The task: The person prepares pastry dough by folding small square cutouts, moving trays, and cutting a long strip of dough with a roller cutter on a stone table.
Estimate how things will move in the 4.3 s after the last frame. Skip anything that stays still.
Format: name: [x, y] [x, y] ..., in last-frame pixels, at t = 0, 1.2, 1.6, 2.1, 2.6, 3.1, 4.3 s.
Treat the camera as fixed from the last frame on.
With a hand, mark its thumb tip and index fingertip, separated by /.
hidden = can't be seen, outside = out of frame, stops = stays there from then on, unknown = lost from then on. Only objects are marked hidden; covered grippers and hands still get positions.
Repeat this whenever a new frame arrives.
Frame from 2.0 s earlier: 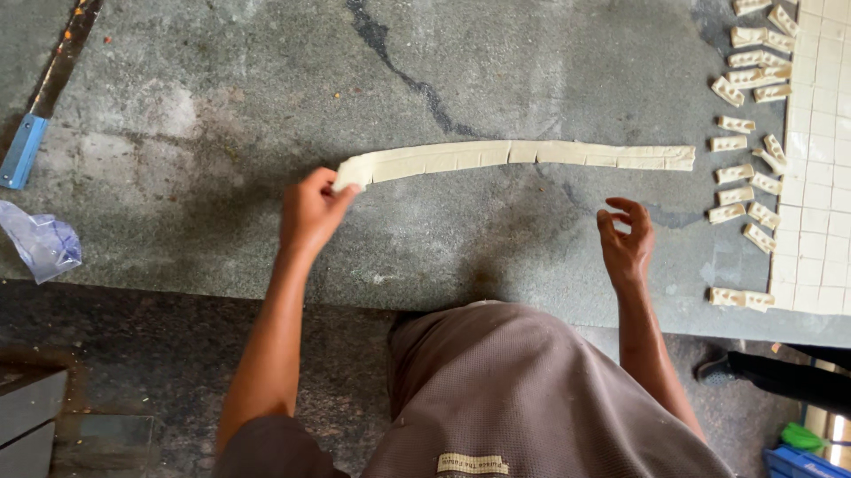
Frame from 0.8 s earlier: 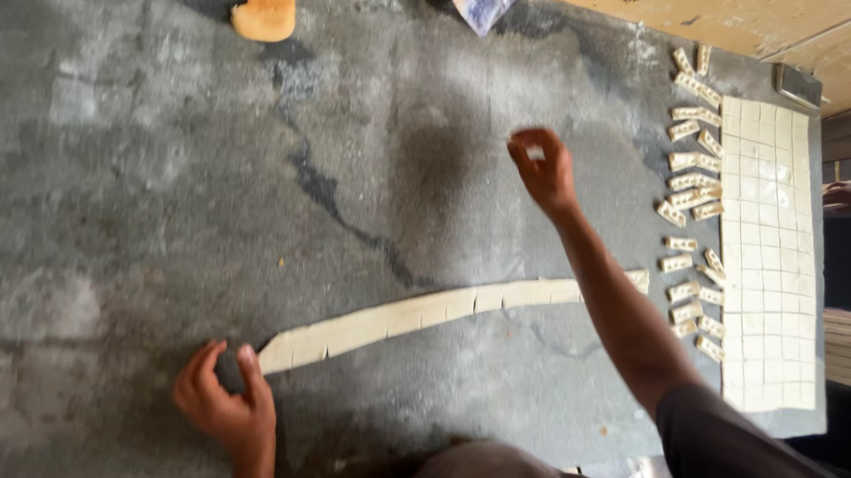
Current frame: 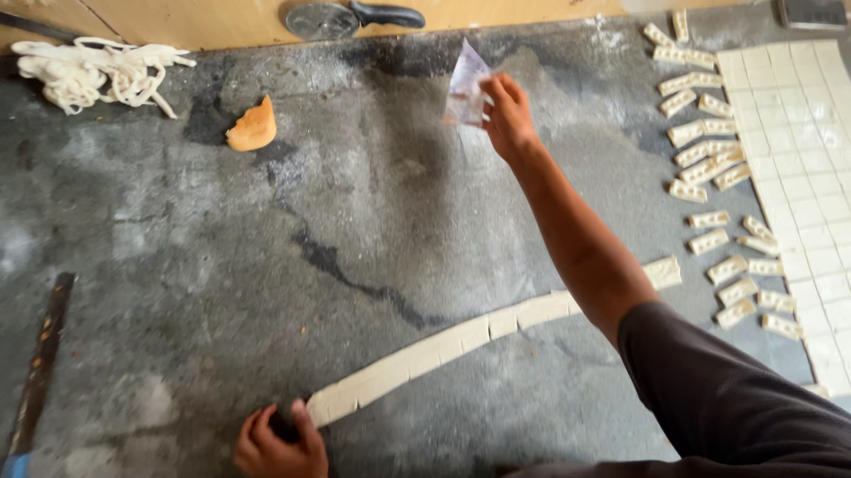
small clear plastic piping bag: [467, 90] [396, 439] [528, 379] [653, 344] [658, 373] [524, 443] hidden
left hand: [296, 404]/[269, 415] [285, 408]/[275, 401] [288, 399]/[281, 395] [283, 396]/[273, 399] [299, 394]/[279, 397] [505, 396]/[495, 388] [364, 69]/[354, 48]
right hand: [488, 82]/[486, 87] [407, 411]/[421, 412] [528, 347]/[546, 354] [643, 312]/[659, 319] [656, 343]/[668, 355] [531, 401]/[526, 393] [609, 383]/[605, 345]

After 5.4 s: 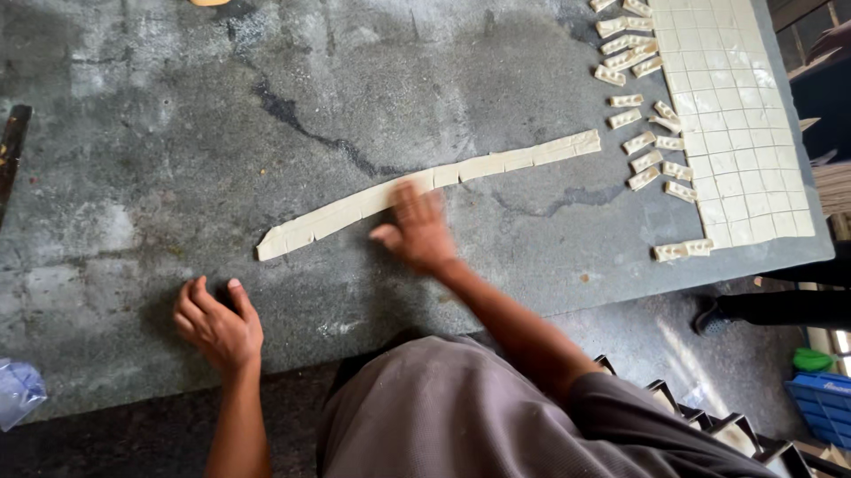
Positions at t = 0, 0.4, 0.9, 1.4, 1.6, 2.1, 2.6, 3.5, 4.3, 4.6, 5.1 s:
right hand: [381, 237]/[396, 192] [520, 170]/[543, 135] [494, 166]/[534, 147] [285, 269]/[306, 213] [275, 292]/[281, 237] [284, 284]/[288, 230] [260, 281]/[275, 224] [468, 185]/[494, 154] [578, 143]/[582, 134] [500, 169]/[522, 141] [527, 151]/[564, 132]

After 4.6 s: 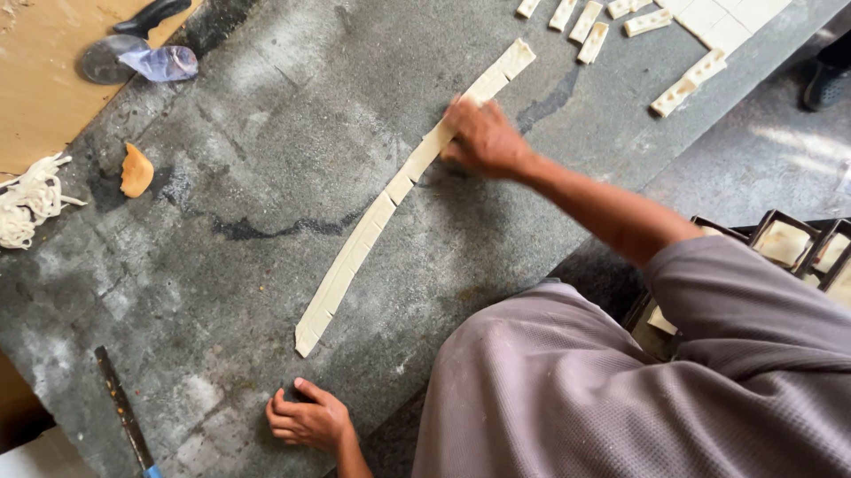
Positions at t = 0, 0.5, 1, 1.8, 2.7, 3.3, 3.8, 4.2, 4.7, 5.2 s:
left hand: [297, 379]/[280, 393] [298, 379]/[284, 395] [297, 382]/[283, 395] [291, 385]/[275, 395] [284, 393]/[273, 397] [289, 383]/[282, 393] [293, 382]/[282, 393] [292, 380]/[280, 390] [282, 392]/[268, 398] [287, 387]/[271, 394]
right hand: [444, 151]/[449, 108] [454, 119]/[479, 71] [492, 86]/[512, 44] [355, 317]/[337, 269] [333, 376]/[303, 336] [363, 306]/[342, 260] [489, 81]/[510, 38] [400, 202]/[412, 154] [335, 390]/[303, 348] [391, 202]/[400, 166]

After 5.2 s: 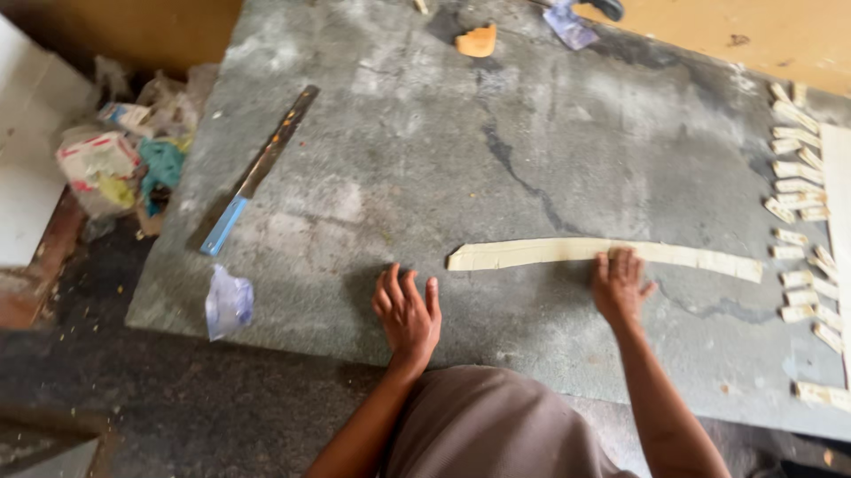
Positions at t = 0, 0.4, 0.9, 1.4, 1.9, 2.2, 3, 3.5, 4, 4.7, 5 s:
right hand: [599, 255]/[624, 244] [445, 318]/[454, 270] [584, 266]/[613, 245] [534, 283]/[551, 242] [728, 265]/[749, 257] [720, 261]/[748, 260] [465, 304]/[470, 255] [484, 282]/[489, 242] [450, 288]/[459, 244] [447, 303]/[454, 260] [493, 282]/[497, 251]

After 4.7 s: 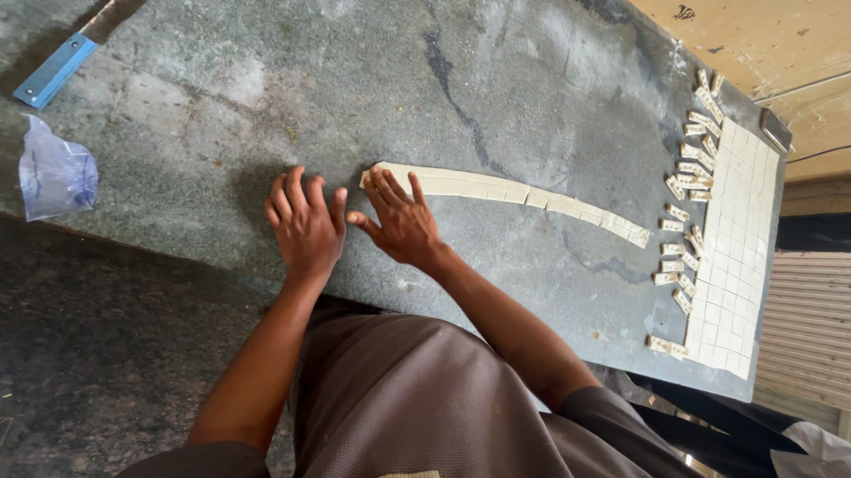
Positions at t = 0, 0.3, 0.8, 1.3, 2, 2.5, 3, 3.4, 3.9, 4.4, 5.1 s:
right hand: [353, 218]/[369, 175] [408, 206]/[418, 177] [512, 209]/[523, 194] [468, 203]/[482, 189] [341, 191]/[375, 171] [386, 200]/[422, 177] [475, 211]/[501, 184] [568, 217]/[589, 210] [623, 232]/[643, 232] [557, 208]/[580, 205] [436, 209]/[453, 178]

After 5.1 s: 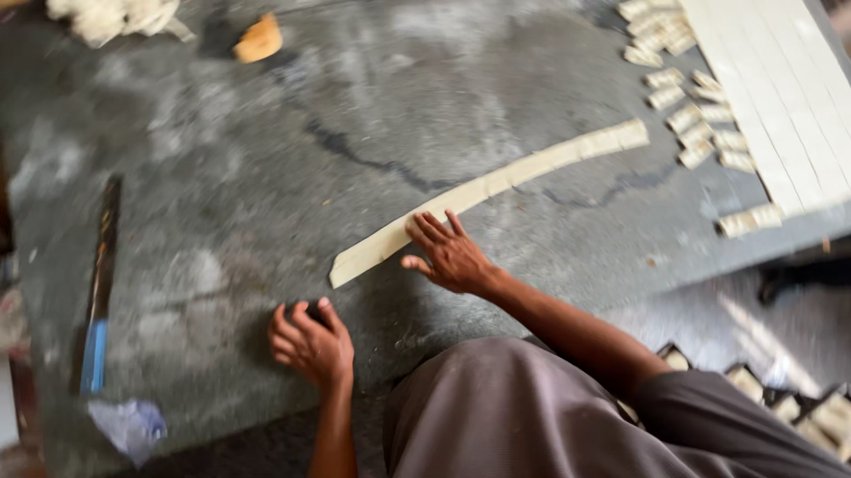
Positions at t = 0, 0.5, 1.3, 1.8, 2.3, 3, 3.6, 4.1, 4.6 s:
white plastic dough scraper: hidden hidden hidden hidden hidden hidden outside outside [154, 204]
left hand: [322, 302]/[301, 308] [318, 305]/[300, 308] [322, 305]/[300, 308] [332, 307]/[312, 306] [325, 302]/[303, 300] [177, 207]/[159, 206] outside outside [158, 246]/[151, 247]
right hand: [405, 266]/[409, 223] [437, 253]/[440, 219] [446, 269]/[445, 238] [453, 261]/[452, 238] [446, 255]/[446, 233] [448, 260]/[445, 233] unknown

